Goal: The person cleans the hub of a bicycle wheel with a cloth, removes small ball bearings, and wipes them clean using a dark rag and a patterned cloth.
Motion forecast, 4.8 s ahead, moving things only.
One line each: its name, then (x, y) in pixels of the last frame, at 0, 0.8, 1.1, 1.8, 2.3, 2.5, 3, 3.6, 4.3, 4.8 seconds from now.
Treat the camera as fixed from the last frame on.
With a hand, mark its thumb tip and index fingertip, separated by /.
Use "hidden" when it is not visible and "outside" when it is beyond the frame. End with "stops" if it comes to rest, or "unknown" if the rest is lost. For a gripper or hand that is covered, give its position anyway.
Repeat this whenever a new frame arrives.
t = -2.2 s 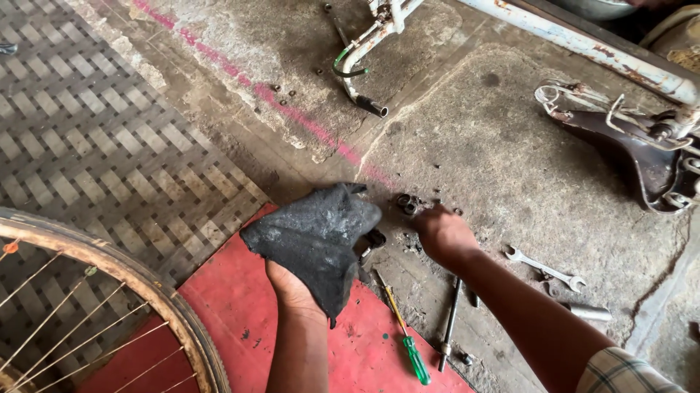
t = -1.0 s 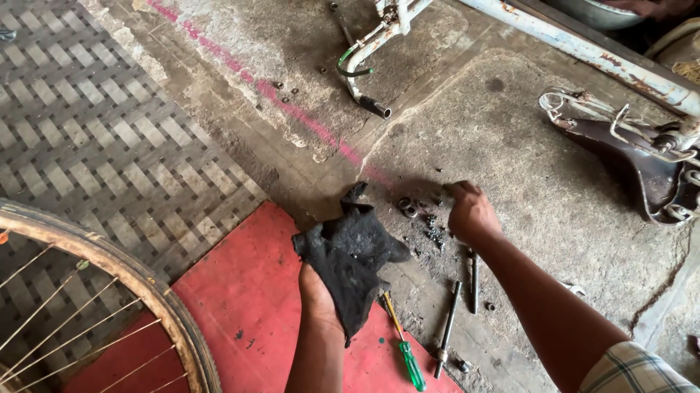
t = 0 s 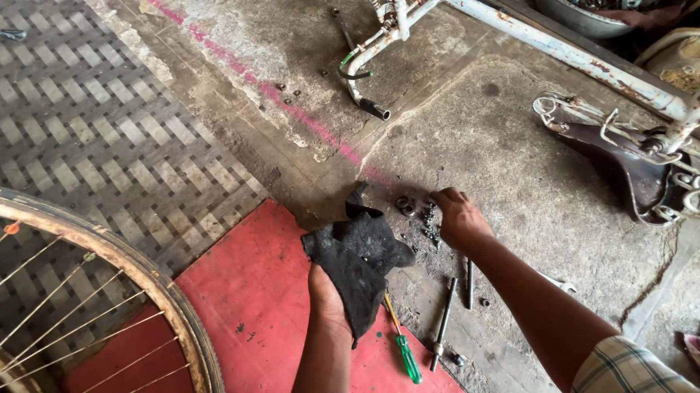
dark rag: (357, 260) (363, 260) (364, 254) (339, 243) (330, 249) (325, 253) (296, 245) (330, 246) (278, 238) (284, 250)
bunch of small ball bearings: (430, 231) (430, 231) (399, 234) (321, 241) (319, 249) (316, 250) (282, 248) (275, 242) (265, 235) (269, 250)
left hand: (324, 231)/(362, 221) (330, 233)/(366, 223) (333, 235)/(365, 224) (302, 223)/(328, 207) (293, 231)/(320, 217) (291, 233)/(317, 217) (251, 232)/(281, 211) (300, 235)/(324, 220) (225, 216)/(276, 207) (233, 232)/(275, 220)
right hand: (452, 211)/(430, 197) (445, 259)/(433, 242) (433, 242)/(422, 219) (451, 228)/(444, 220) (425, 225)/(420, 226) (418, 225)/(407, 232) (397, 229)/(397, 226) (363, 228)/(357, 221) (420, 212)/(416, 201) (385, 237)/(380, 230)

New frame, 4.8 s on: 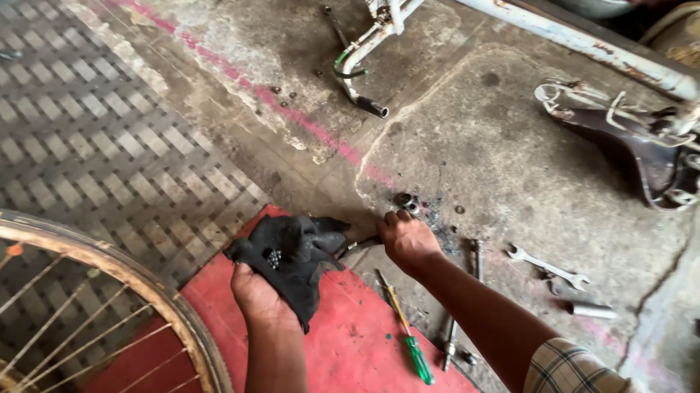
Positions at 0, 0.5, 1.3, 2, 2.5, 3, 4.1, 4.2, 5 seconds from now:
dark rag: (289, 257) (311, 258) (332, 261) (389, 259) hidden hidden hidden hidden hidden
bunch of small ball bearings: (273, 258) (301, 252) (340, 247) hidden hidden hidden hidden hidden hidden
left hand: (237, 241)/(278, 226) (260, 232)/(301, 216) (282, 236)/(326, 237) (362, 199)/(380, 190) unknown
right hand: (391, 237)/(386, 231) (435, 223)/(428, 216) (381, 236)/(363, 229) outside/(436, 345) unknown

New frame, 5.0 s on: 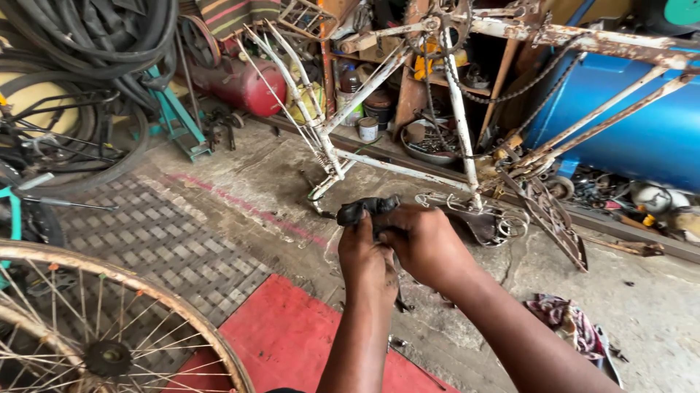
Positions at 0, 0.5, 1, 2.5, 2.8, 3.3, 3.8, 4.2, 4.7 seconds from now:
dark rag: (367, 212) (416, 217) (500, 213) (381, 221) (391, 235) (400, 261) (407, 269) (395, 257) (415, 250)
bunch of small ball bearings: hidden hidden hidden hidden hidden (396, 239) (405, 239) (412, 240) (421, 240)
left hand: (363, 214)/(375, 214) (404, 212)/(415, 206) (488, 217)/(520, 209) (365, 224)/(385, 212) (370, 231)/(389, 209) (369, 214)/(412, 194) (382, 224)/(421, 222) (374, 220)/(407, 231) (400, 221)/(430, 209)
right hand: (388, 236)/(380, 225) (438, 224)/(432, 200) (518, 240)/(519, 225) (398, 264)/(409, 232) (397, 262)/(397, 260) (422, 265)/(418, 246) (416, 253)/(410, 263) (406, 265)/(407, 251) (472, 216)/(454, 197)

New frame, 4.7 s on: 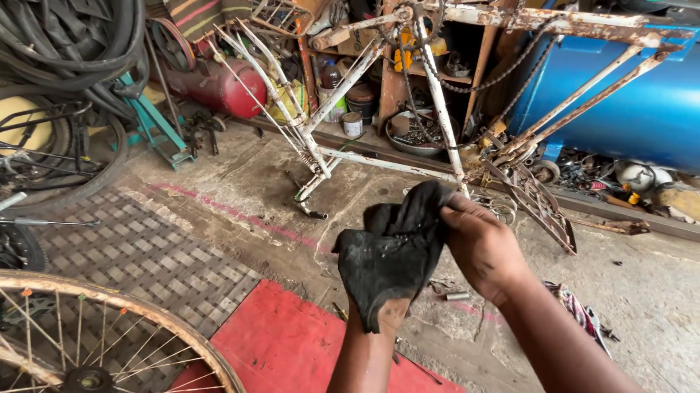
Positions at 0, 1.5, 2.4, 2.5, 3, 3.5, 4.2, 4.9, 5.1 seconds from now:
dark rag: (392, 251) (415, 269) (417, 264) (417, 260) (414, 261) (395, 245) (415, 262) (409, 255) (412, 228)
bunch of small ball bearings: (396, 240) (411, 266) (409, 258) (403, 259) (395, 269) (395, 272) (395, 277) (429, 268) (437, 265)
left hand: (373, 222)/(404, 208) (392, 234)/(413, 222) (394, 240)/(414, 233) (388, 241)/(411, 231) (365, 244)/(404, 223) (369, 236)/(394, 228) (362, 246)/(410, 227) (369, 222)/(425, 212) (359, 203)/(406, 200)
right hand: (447, 212)/(428, 193) (440, 247)/(430, 233) (430, 226)/(428, 224) (441, 217)/(433, 217) (438, 229)/(422, 223) (394, 284)/(407, 250) (437, 221)/(432, 215) (441, 241)/(423, 234) (454, 244)/(444, 236)

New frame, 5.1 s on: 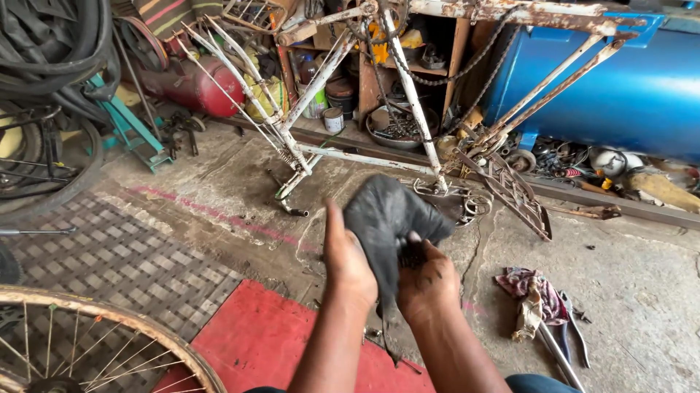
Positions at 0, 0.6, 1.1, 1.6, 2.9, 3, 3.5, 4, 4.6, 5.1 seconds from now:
dark rag: (388, 224) (392, 159) (370, 232) stops
pink patterned cloth: (530, 293) (530, 293) (530, 293) (552, 242) (383, 231) (388, 231) (387, 221) (356, 142) (393, 223) (454, 262)
left hand: (328, 201)/(375, 197) (477, 190)/(441, 184) (422, 303)/(408, 273) (409, 273)/(394, 248) (373, 163)/(380, 137) (376, 168)/(369, 125) (324, 179)/(316, 153) (273, 175)/(273, 164) (381, 237)/(370, 222) (429, 221)/(436, 216)
right hand: (427, 239)/(417, 231) (509, 296)/(506, 304) (554, 312)/(565, 327) (588, 201)/(585, 209) (461, 194)/(452, 214) (440, 218)/(438, 239) (467, 181)/(469, 202) (505, 117)/(490, 142) (475, 152)/(474, 189) (464, 154)/(466, 179)

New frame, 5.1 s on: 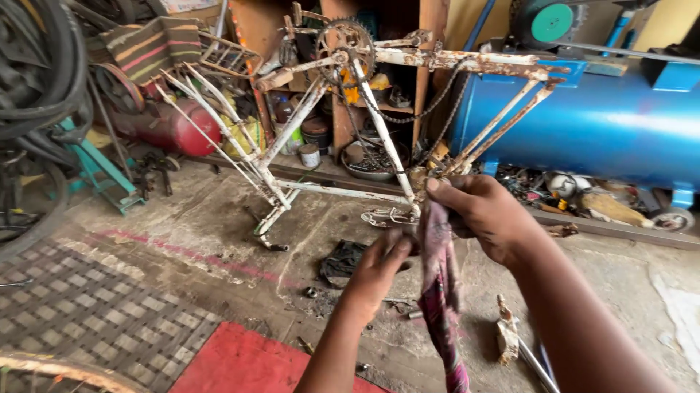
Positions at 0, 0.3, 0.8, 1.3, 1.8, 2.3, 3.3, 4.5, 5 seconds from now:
pink patterned cloth: (440, 278) (418, 269) (393, 266) (434, 247) (377, 214) (347, 253) (383, 278) (363, 272) (361, 281)
left hand: (410, 245)/(415, 240) (400, 219)/(402, 223) (357, 235)/(338, 238) (415, 261)/(413, 268) (299, 170)/(302, 174) (336, 214)/(351, 210) (362, 237)/(382, 232) (347, 218)/(373, 215) (355, 230)/(369, 217)
right hand: (437, 187)/(440, 207) (441, 193)/(451, 201) (423, 197)/(418, 208) (456, 167)/(450, 178) (486, 162)/(479, 172) (446, 183)/(444, 205) (459, 204)/(442, 221) (366, 259)/(378, 226) (358, 271)/(366, 238)

